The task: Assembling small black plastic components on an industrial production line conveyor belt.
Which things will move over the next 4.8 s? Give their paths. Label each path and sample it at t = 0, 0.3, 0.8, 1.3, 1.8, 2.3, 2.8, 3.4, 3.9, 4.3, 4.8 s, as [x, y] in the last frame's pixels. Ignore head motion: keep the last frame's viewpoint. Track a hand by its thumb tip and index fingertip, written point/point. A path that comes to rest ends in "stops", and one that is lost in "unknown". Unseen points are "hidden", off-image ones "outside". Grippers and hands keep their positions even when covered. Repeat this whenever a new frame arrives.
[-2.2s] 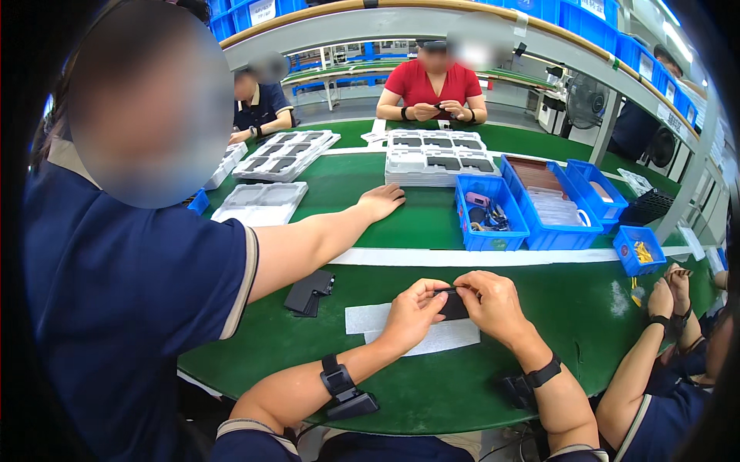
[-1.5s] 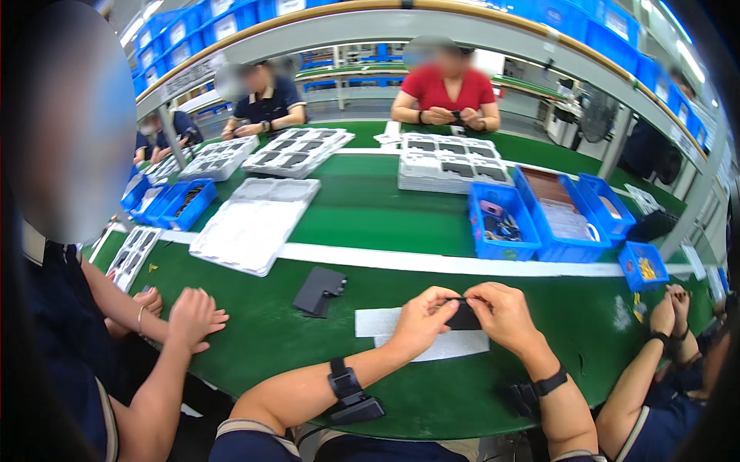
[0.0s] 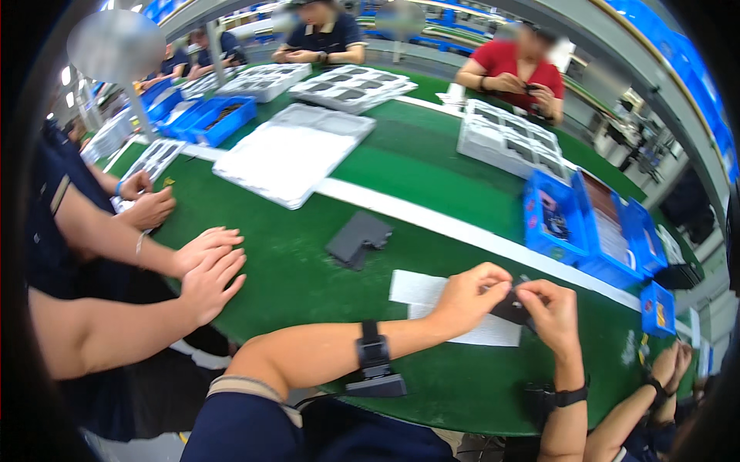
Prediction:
black plastic plate component: [510, 306] [512, 308] [511, 308] [509, 306] [511, 313] [510, 305] [504, 298] [498, 297] [509, 298] [521, 280] [507, 274]
left hand: [506, 285]/[507, 280] [507, 288]/[506, 290] [505, 291]/[503, 293] [509, 286]/[502, 286] [510, 295]/[503, 297] [508, 287]/[505, 288] [506, 285]/[502, 284] [496, 283]/[495, 280] [506, 288]/[506, 278] [523, 277]/[520, 268] [511, 271]/[506, 263]
right hand: [521, 292]/[521, 291] [521, 295]/[523, 292] [521, 295]/[523, 294] [516, 291]/[518, 290] [517, 300]/[514, 297] [514, 292]/[511, 290] [510, 289]/[510, 285] [512, 289]/[511, 277] [530, 270]/[527, 272] [538, 264]/[535, 267] [521, 276]/[525, 273]

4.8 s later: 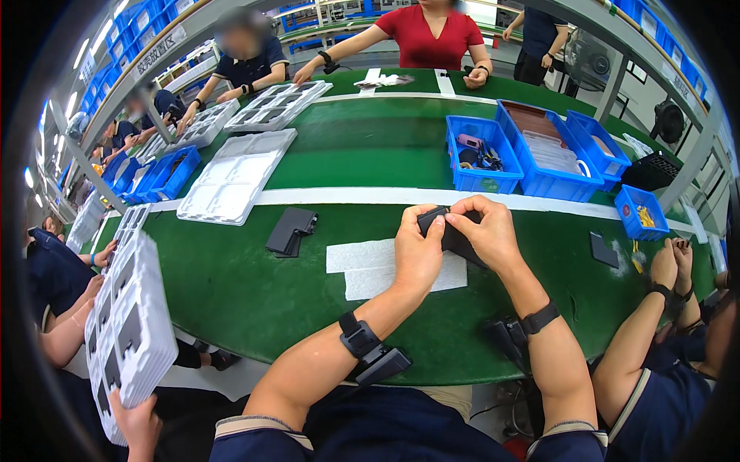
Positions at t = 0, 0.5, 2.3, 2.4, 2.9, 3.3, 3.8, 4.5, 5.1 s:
black plastic plate component: [434, 221] [443, 216] hidden [303, 218] stops
black plastic plate component: [461, 243] [461, 243] [460, 237] [462, 238] [459, 234] [434, 242] stops
left hand: [440, 217]/[435, 212] [448, 212]/[443, 204] [321, 242]/[337, 193] [384, 246]/[396, 207] [428, 259]/[431, 230] [427, 237]/[417, 211] [426, 237]/[427, 233] [420, 236]/[425, 232] [418, 229]/[425, 232]
right hand: [450, 218]/[456, 215] [462, 212]/[464, 213] [462, 258]/[471, 237] [467, 261]/[477, 238] [463, 260]/[482, 243] [447, 253]/[454, 248] [443, 240]/[444, 228] [445, 234]/[445, 227] [451, 226]/[445, 219]

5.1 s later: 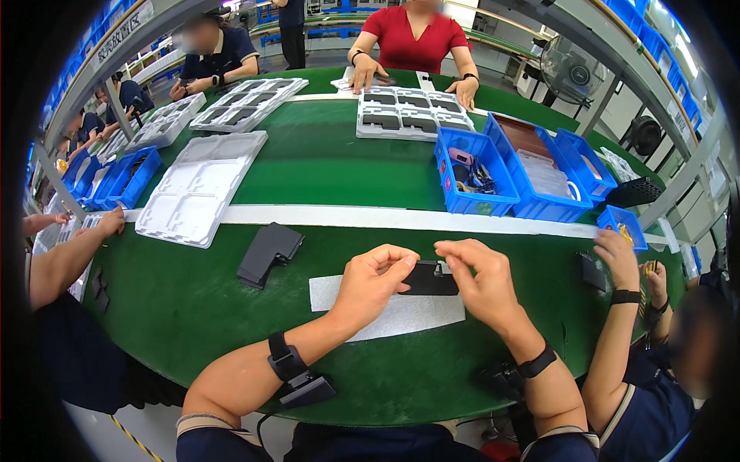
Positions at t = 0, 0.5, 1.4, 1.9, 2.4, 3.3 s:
black plastic plate component: [429, 278] [429, 283] [428, 284] [415, 278] [411, 271] [285, 237]
left hand: [411, 259]/[416, 261] [419, 270]/[422, 269] [422, 273]/[420, 272] [420, 270]/[417, 269] [413, 271]/[413, 256] [311, 224]/[306, 226]
right hand: [448, 258]/[442, 249] [440, 271]/[442, 268] [430, 276]/[427, 270] [430, 273]/[428, 262] [430, 271]/[433, 264] [422, 273]/[418, 271]

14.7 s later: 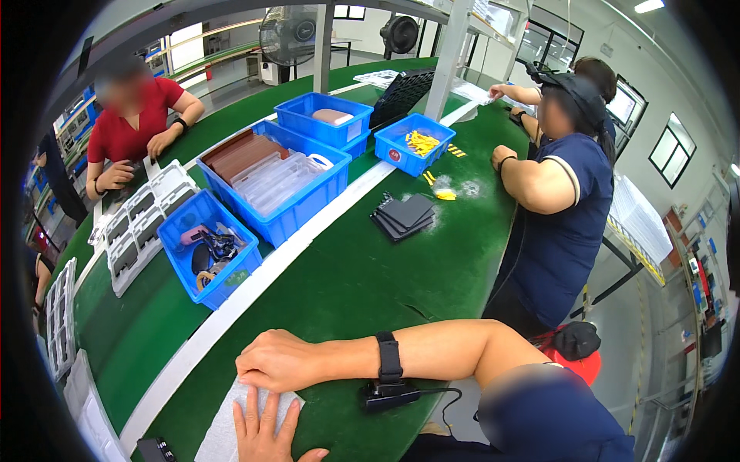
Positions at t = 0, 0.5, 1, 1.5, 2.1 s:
left hand: [318, 453]/[295, 404] [318, 455]/[305, 410] stops
right hand: [247, 378]/[254, 376] [247, 380]/[251, 379] [243, 383]/[247, 382] [225, 381]/[243, 376] [230, 390]/[242, 380]

